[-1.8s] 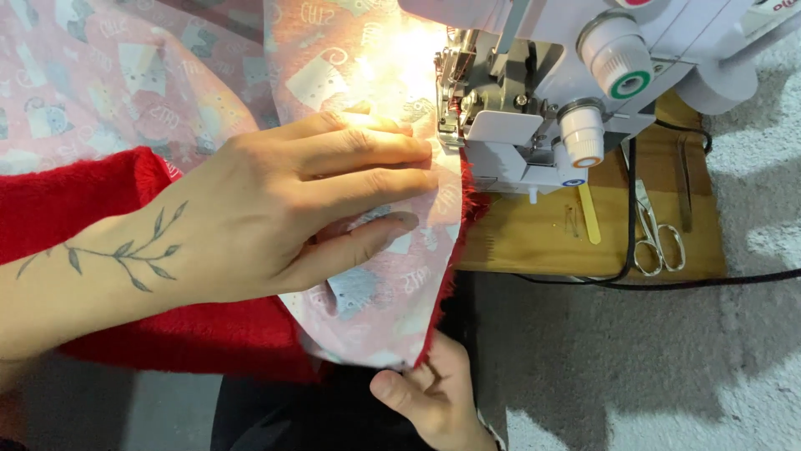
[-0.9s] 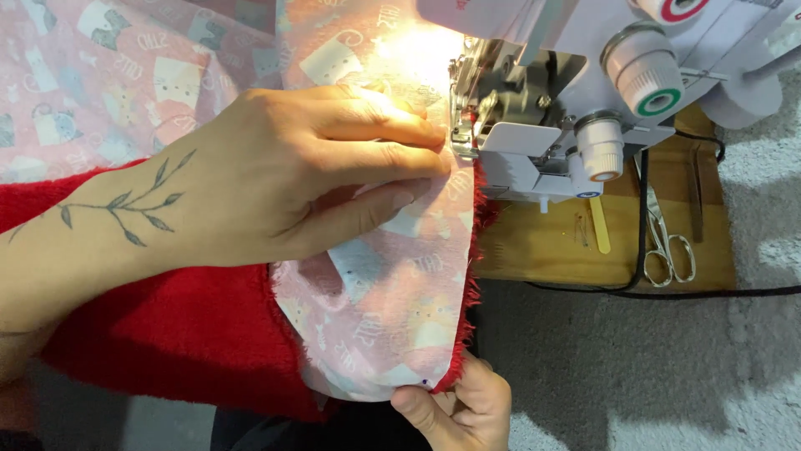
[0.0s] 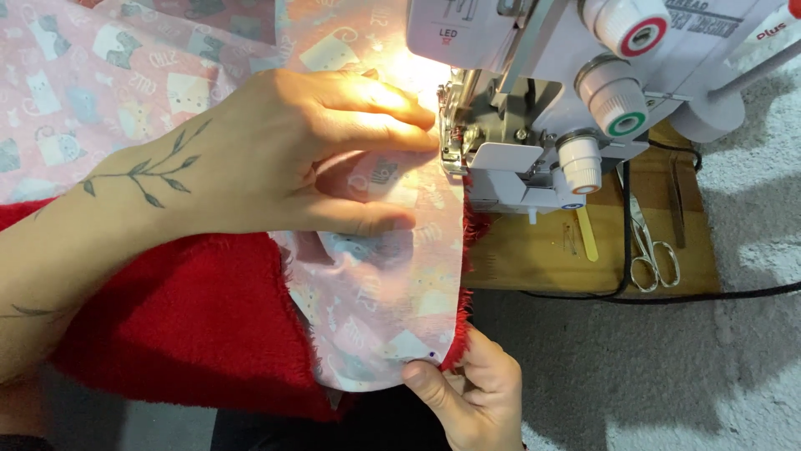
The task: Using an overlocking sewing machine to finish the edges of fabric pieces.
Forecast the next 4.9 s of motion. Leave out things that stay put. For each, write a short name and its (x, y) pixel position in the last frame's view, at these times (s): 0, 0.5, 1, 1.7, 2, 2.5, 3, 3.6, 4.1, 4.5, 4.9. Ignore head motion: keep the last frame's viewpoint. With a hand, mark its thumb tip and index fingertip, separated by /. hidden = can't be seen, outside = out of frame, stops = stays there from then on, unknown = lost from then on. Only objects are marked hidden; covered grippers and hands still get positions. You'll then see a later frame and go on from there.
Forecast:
pink cat-print fabric with red fleece backing: (275, 219) (281, 210) (281, 205) (296, 200) (291, 197) (285, 201) (280, 219) (281, 213) (280, 207) (281, 199) (269, 216)
purple-headed sewing pin: (432, 357) (440, 335) (448, 310) (438, 314) (438, 314) (443, 296) (448, 276) (451, 250) (454, 229) (453, 213) (456, 206)
left hand: (405, 224)/(430, 151) (408, 202)/(432, 127) (414, 178)/(429, 108) (413, 272)/(441, 231) (413, 249)/(437, 224) (409, 228)/(438, 201) (410, 210)/(434, 183) (400, 187)/(432, 146) (406, 161)/(433, 114) (408, 145)/(431, 103) (437, 168)/(440, 167)
right hand: (413, 369)/(410, 327) (423, 346)/(416, 305) (430, 319)/(422, 279) (436, 367)/(480, 267) (385, 384)/(382, 358) (396, 383)/(399, 386) (416, 377)/(404, 332) (431, 360)/(412, 320) (443, 343)/(422, 291) (441, 340)/(426, 284) (487, 275)/(459, 272)

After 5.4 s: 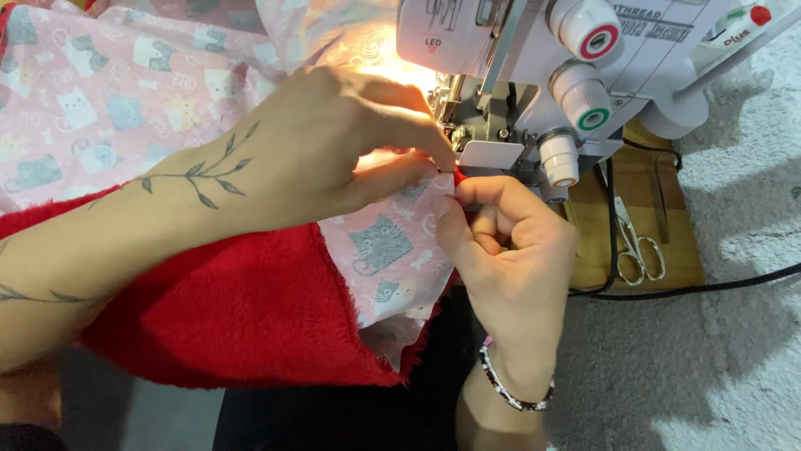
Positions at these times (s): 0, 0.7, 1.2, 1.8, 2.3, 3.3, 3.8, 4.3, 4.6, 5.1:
pink cat-print fabric with red fleece backing: (263, 194) (288, 176) (309, 186) (281, 189) (273, 214) (276, 230) (269, 228) (273, 223) (270, 221) (271, 208)
purple-headed sewing pin: (441, 175) (494, 247) (566, 227) (556, 237) stops
orange-headed sewing pin: hidden hidden hidden hidden hidden (428, 352) (429, 328) (435, 309) (440, 297) (443, 274)
left hand: (437, 161)/(449, 173) (497, 252)/(495, 223) (423, 205)/(437, 193) (425, 231)/(434, 202) (420, 230)/(430, 207) (427, 224)/(424, 146) (423, 213)/(418, 132) (409, 240)/(420, 91) (407, 229)/(421, 81) (410, 206)/(419, 82)
right hand: (440, 203)/(450, 203) (492, 250)/(514, 243) (581, 234)/(581, 232) (405, 324)/(402, 291) (403, 398)/(385, 370) (412, 371)/(398, 323) (407, 360)/(392, 338) (422, 350)/(401, 316) (430, 335)/(403, 305) (436, 310)/(412, 281)

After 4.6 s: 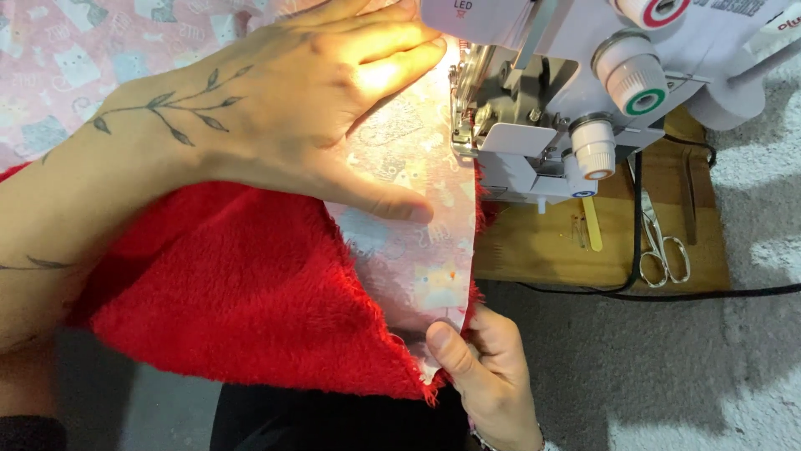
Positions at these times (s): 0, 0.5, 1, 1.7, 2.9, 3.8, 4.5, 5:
pink cat-print fabric with red fleece backing: (269, 200) (270, 185) (274, 173) (278, 164) (213, 130) (279, 171) (305, 140) (300, 153)
orange-headed sewing pin: (451, 291) (456, 266) (459, 237) (458, 214) (459, 146) (605, 244) (631, 217) (623, 226)
left hand: (419, 215)/(442, 50) (423, 190)/(440, 51) (421, 178)/(395, 68) (424, 148)/(387, 66) (462, 149)/(441, 171) (340, 333)/(282, 111) (316, 325)/(263, 185) (316, 280)/(255, 221)
right hand: (438, 330)/(410, 296) (446, 304)/(421, 271) (454, 282)/(425, 247) (459, 296)/(459, 286) (451, 193)/(453, 182) (618, 245)/(617, 240) (642, 224)/(639, 221) (640, 232)/(628, 226)

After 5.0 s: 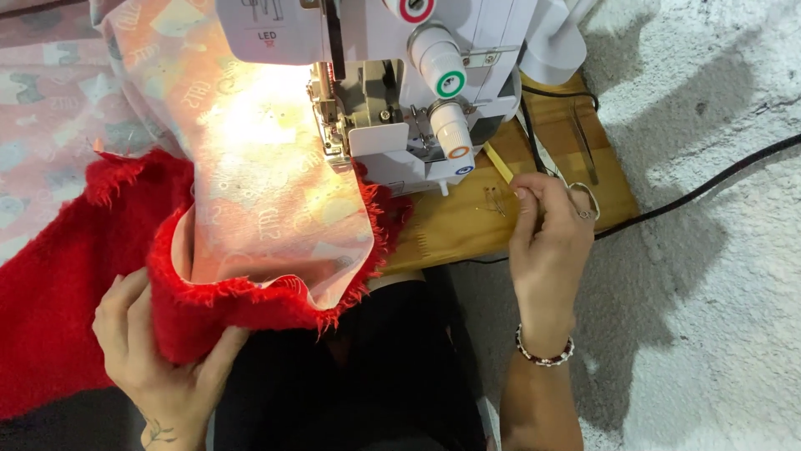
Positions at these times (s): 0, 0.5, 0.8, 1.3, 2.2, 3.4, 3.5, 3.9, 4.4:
pink cat-print fabric with red fleece backing: (194, 200) (194, 204) (194, 204) (198, 205) (84, 236) (132, 293) (148, 275) (122, 281) (127, 269)
orange-headed sewing pin: (512, 187) (515, 182) (514, 181) (499, 203) (491, 205) stops
blue-headed sewing pin: hidden hidden hidden hidden hidden hidden hidden (384, 388) (389, 409)
left hand: (245, 318)/(161, 279) (251, 318)/(167, 284) (251, 316)/(167, 281) (251, 318)/(170, 284) (164, 252)/(97, 181) (133, 342)/(128, 270) (181, 310)/(188, 200) (242, 236)/(244, 115) (317, 253)/(276, 133)
right hand: (528, 188)/(518, 185) (531, 188)/(520, 181) (528, 195)/(517, 184) (479, 207)/(504, 187) (385, 318)/(394, 312) (359, 362)/(377, 381) (361, 365)/(348, 353) (360, 413)/(346, 376) (366, 441)/(339, 393)

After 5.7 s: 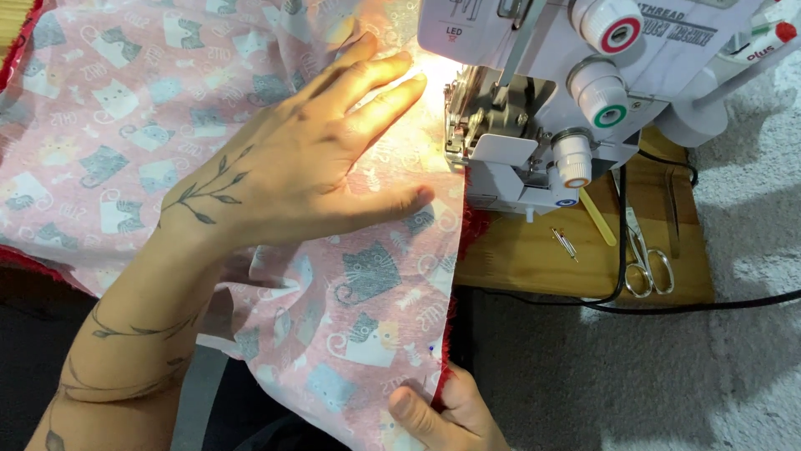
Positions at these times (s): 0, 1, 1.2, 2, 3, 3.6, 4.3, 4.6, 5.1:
pink cat-print fabric with red fleece backing: (257, 207) (264, 210) (259, 206) (258, 201) (261, 194) (267, 183) (266, 193) (258, 187) (252, 185)
blue-headed sewing pin: (429, 357) (445, 315) (438, 322) (434, 305) (441, 259) (444, 228) (450, 190) (450, 190) (450, 122)
left hand: (426, 199)/(422, 89) (430, 180)/(427, 60) (424, 202)/(429, 62) (422, 202)/(436, 48) (425, 171)/(402, 63) (430, 139)/(409, 46) (429, 111)/(398, 40) (412, 89)/(386, 27) (445, 107)/(434, 127)
right hand: (399, 398)/(382, 358) (397, 395)/(406, 288) (379, 406)/(391, 311) (378, 419)/(367, 360) (385, 392)/(374, 364) (393, 366)/(384, 320) (485, 246)/(473, 215) (452, 201)/(451, 204) (457, 197)/(463, 191)

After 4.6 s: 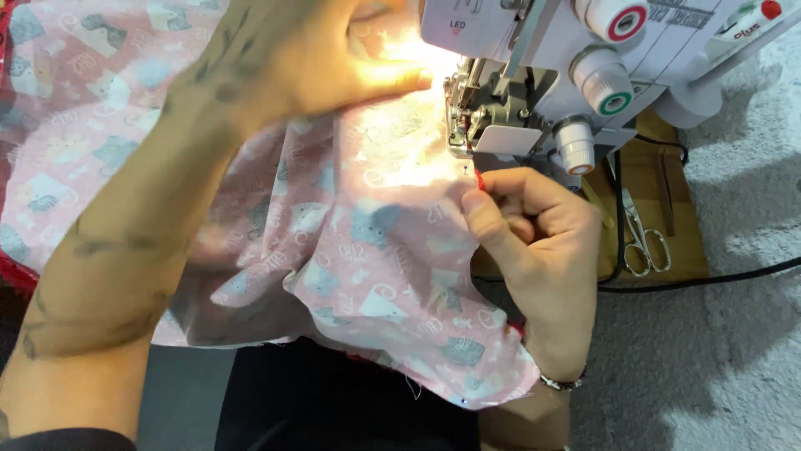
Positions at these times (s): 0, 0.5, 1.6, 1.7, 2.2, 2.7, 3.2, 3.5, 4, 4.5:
pink cat-print fabric with red fleece backing: (269, 188) (264, 186) (314, 188) (312, 188) (285, 207) (260, 226) (263, 212) (263, 208) (270, 204) (276, 206)
blue-headed sewing pin: (467, 179) (467, 114) (579, 225) stops
left hand: (419, 81)/(389, 17) (463, 100)/(450, 120) (426, 204)/(443, 176) (424, 205)/(443, 179) (420, 214)/(446, 187) (390, 205)/(443, 136) (399, 190)/(438, 119) (404, 185)/(436, 106) (407, 161)/(436, 89) (405, 147)/(433, 70)
right hand: (466, 193)/(464, 196) (471, 189)/(476, 183) (590, 234)/(596, 222) (592, 241)/(594, 225) (447, 407)/(421, 382) outside (411, 438)/(412, 438) (417, 419)/(425, 428) (418, 406)/(437, 421) (428, 394)/(415, 328)

